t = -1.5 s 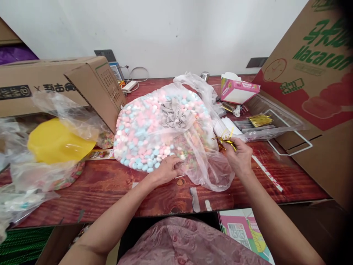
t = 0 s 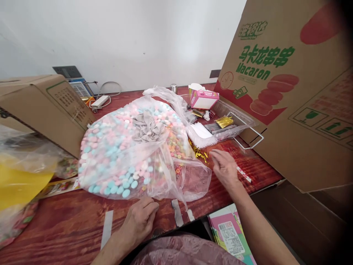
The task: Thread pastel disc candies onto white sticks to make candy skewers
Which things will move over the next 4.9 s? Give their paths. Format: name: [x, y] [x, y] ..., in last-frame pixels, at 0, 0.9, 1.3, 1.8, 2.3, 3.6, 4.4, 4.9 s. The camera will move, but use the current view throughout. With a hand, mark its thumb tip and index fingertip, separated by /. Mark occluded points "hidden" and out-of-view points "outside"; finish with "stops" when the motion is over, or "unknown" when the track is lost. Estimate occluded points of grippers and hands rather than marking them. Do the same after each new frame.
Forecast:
large clear plastic candy bag: [138, 151] [144, 150] [144, 151] [148, 151] [107, 152] [136, 166] [126, 176] [134, 164]
crumpled grey cloth: [147, 127] [147, 127] [147, 127] [127, 157] [87, 214] outside stops
left hand: [154, 207]/[159, 212] [169, 204]/[178, 200] [159, 205]/[169, 197] [170, 227]/[169, 225] [95, 230]/[86, 194] [55, 220]/[63, 195] [116, 226]/[134, 199] [113, 182]/[118, 185]
right hand: [215, 159]/[208, 153] [192, 158]/[186, 153] [210, 159]/[205, 156] unknown

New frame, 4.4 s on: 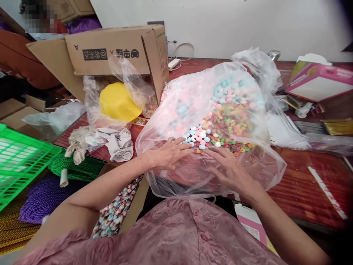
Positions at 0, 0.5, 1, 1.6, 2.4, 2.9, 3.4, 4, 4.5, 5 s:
large clear plastic candy bag: [208, 129] [215, 123] [214, 122] [220, 118] [221, 119] [228, 127] [210, 122] [219, 121] [205, 126] [211, 123]
left hand: [176, 162]/[195, 153] [185, 131]/[187, 135] [182, 146]/[188, 146] [184, 144]/[189, 142] [171, 173]/[180, 175] [194, 192]/[193, 179] [176, 148]/[163, 125] [179, 164]/[183, 153] [142, 145]/[143, 145] [160, 137]/[151, 122]
right hand: [209, 167]/[201, 152] [213, 161]/[215, 138] [233, 148]/[222, 140] [188, 164]/[183, 156] [245, 173]/[238, 177] [242, 178]/[238, 173] [231, 130]/[230, 120] [243, 142]/[246, 125] [265, 167]/[257, 165] [250, 150]/[245, 139]

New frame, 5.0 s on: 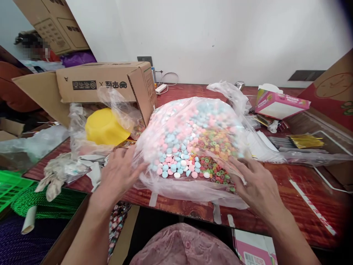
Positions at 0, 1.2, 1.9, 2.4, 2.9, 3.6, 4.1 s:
large clear plastic candy bag: [192, 149] [192, 146] [198, 143] [193, 143] [192, 144] [192, 146] [194, 149]
left hand: [146, 163]/[137, 147] [138, 152]/[141, 154] [141, 152]/[141, 155] [142, 154]/[142, 156] [149, 152]/[151, 153] [138, 148]/[135, 149] [170, 190]/[173, 187]
right hand: [232, 170]/[227, 159] [233, 141]/[228, 139] [256, 181]/[247, 170] [241, 178]/[236, 166] [235, 175]/[233, 169] [229, 175]/[231, 171] [230, 182]/[239, 170]

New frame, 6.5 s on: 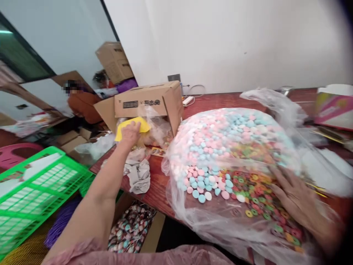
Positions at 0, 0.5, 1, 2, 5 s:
large clear plastic candy bag: [234, 171] [249, 189] [249, 189] [252, 183] [235, 170]
yellow plastic bowl: [132, 127] [107, 129] [244, 157] [232, 138] [232, 138]
left hand: [136, 133]/[135, 128] [91, 154]/[95, 140] [236, 180]/[253, 183] [213, 163]/[223, 162] [212, 200]/[212, 199]
right hand: [268, 181]/[265, 166] [266, 182]/[265, 165] [304, 173]/[284, 158] [283, 177]/[273, 164] [293, 258]/outside

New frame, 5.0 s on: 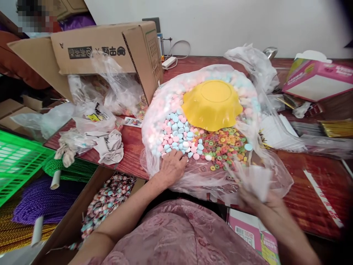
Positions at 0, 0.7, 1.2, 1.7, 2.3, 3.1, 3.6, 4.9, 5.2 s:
bundle of white sticks: [255, 183] [226, 175] [219, 180] [211, 176] [210, 177] [219, 182] [244, 177] [247, 179] [256, 184]
white disc candy: hidden [196, 160] [202, 167] [197, 175] [197, 175] [199, 172] [220, 165] [229, 176] [234, 178]
blue disc candy: hidden hidden hidden [186, 168] [189, 165] [195, 164] [217, 153] [227, 172] [233, 173]
left hand: [186, 162]/[187, 161] [198, 163]/[198, 160] [199, 172]/[208, 169] [184, 168]/[184, 169] [193, 168]/[192, 163] [200, 168]/[199, 163] [222, 160]/[224, 153] [212, 168]/[213, 174] [221, 178]/[223, 180]
right hand: [240, 194]/[241, 202] [212, 182]/[215, 194] [207, 185]/[202, 186] [205, 185]/[210, 195] [204, 184]/[202, 190] [208, 186]/[202, 191] [226, 181]/[220, 182] [233, 183]/[229, 186] [237, 187]/[232, 188]

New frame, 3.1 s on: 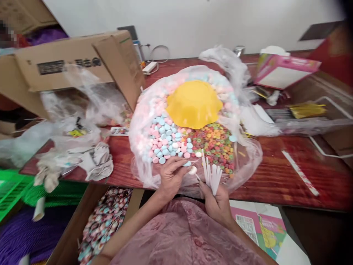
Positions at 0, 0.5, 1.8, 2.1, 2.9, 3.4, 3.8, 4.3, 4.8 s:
bundle of white sticks: [212, 177] [233, 169] [237, 170] [246, 173] [227, 177] [226, 175] [229, 177] [220, 175] [225, 170]
white disc candy: [192, 171] [210, 160] [222, 169] [226, 170] [212, 174] [210, 173] [210, 171] [206, 174] [211, 174]
blue disc candy: [187, 163] [206, 150] [219, 166] [224, 167] [210, 171] [207, 170] [209, 168] [205, 171] [210, 171]
small gummy ring: hidden hidden hidden hidden [202, 159] [202, 163] [206, 162] [206, 164] [207, 166]
white disc candy: hidden hidden hidden hidden hidden hidden [197, 154] [200, 161] [200, 155]
left hand: [192, 167]/[190, 162] [211, 156]/[211, 148] [205, 165]/[207, 170] [214, 173]/[217, 175] [205, 164]/[201, 157] [203, 166]/[205, 165] [203, 159]/[205, 159] [209, 168]/[206, 169] [168, 143]/[167, 145]
right hand: [202, 184]/[198, 189] [218, 175]/[213, 177] [225, 176]/[223, 179] [230, 179]/[226, 181] [218, 182]/[219, 191] [216, 181]/[211, 183] [212, 180]/[210, 175] [209, 180]/[209, 187] [211, 178]/[216, 191]

